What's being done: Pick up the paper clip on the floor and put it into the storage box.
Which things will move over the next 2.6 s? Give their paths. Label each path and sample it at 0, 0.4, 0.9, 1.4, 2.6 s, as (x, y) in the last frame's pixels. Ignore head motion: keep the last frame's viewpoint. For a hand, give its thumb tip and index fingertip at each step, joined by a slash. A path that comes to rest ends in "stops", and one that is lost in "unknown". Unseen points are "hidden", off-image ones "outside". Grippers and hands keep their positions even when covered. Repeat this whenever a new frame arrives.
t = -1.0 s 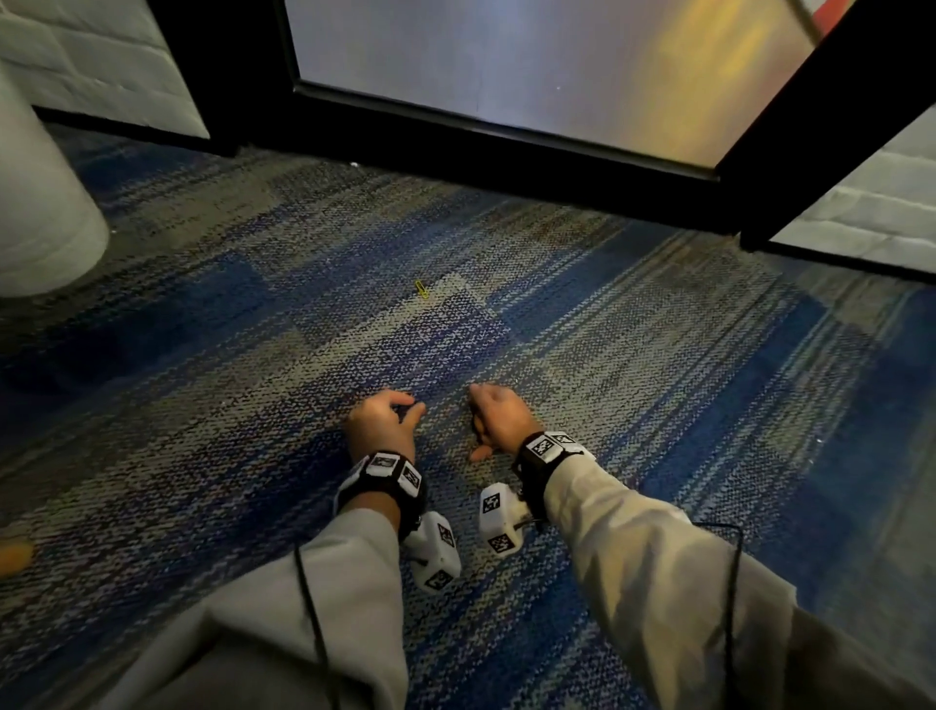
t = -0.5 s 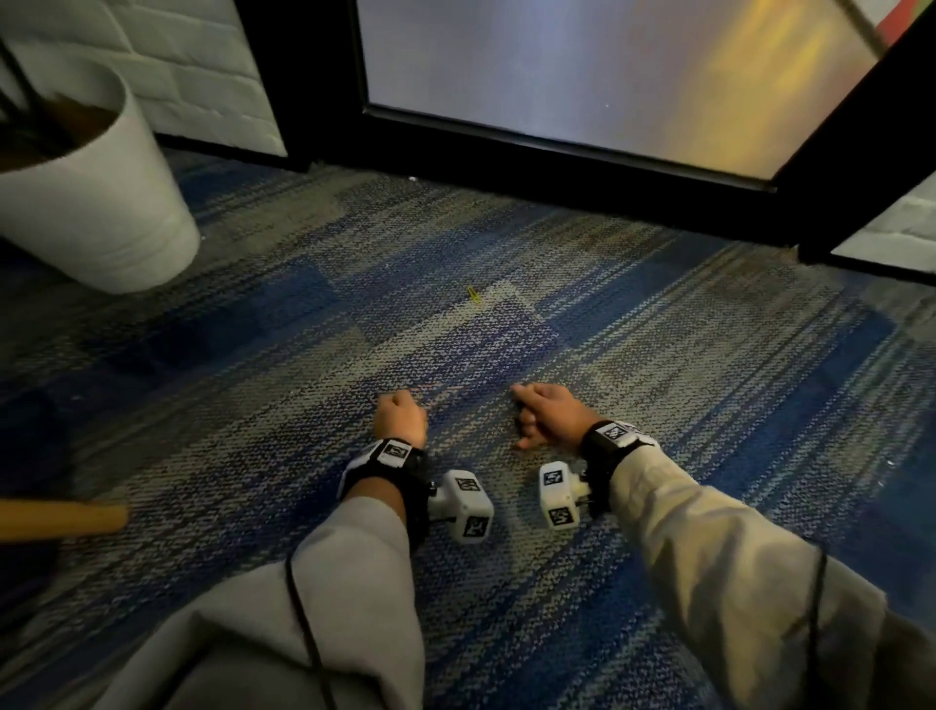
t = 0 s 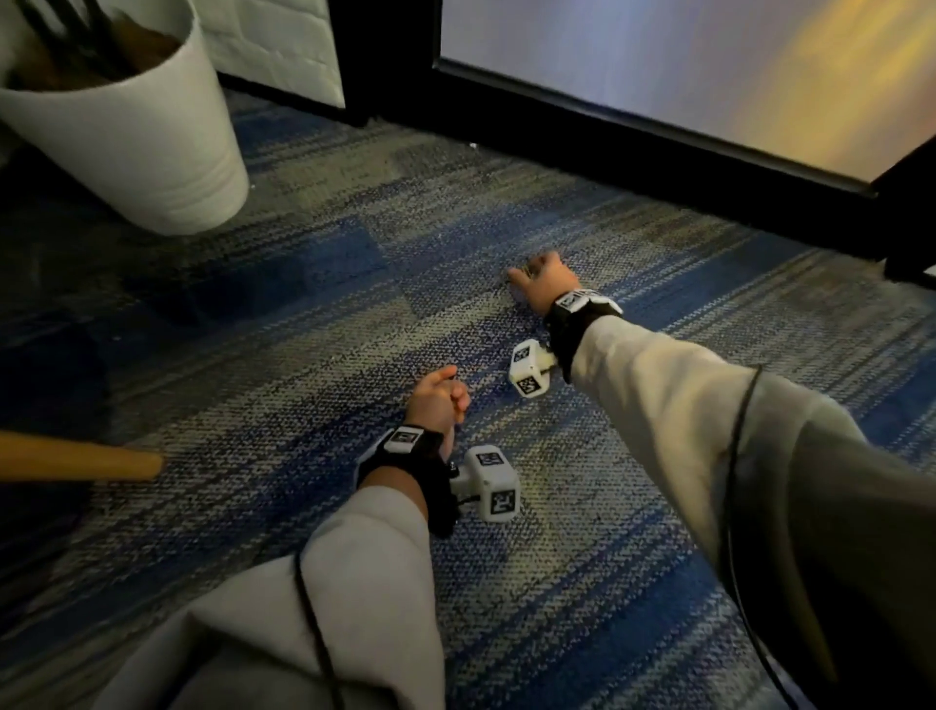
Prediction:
left hand: (443, 394)/(448, 376) (444, 394)/(449, 371) (434, 350)/(456, 356) outside unknown
right hand: (508, 273)/(535, 266) (516, 285)/(531, 294) (527, 305)/(529, 330) outside unknown

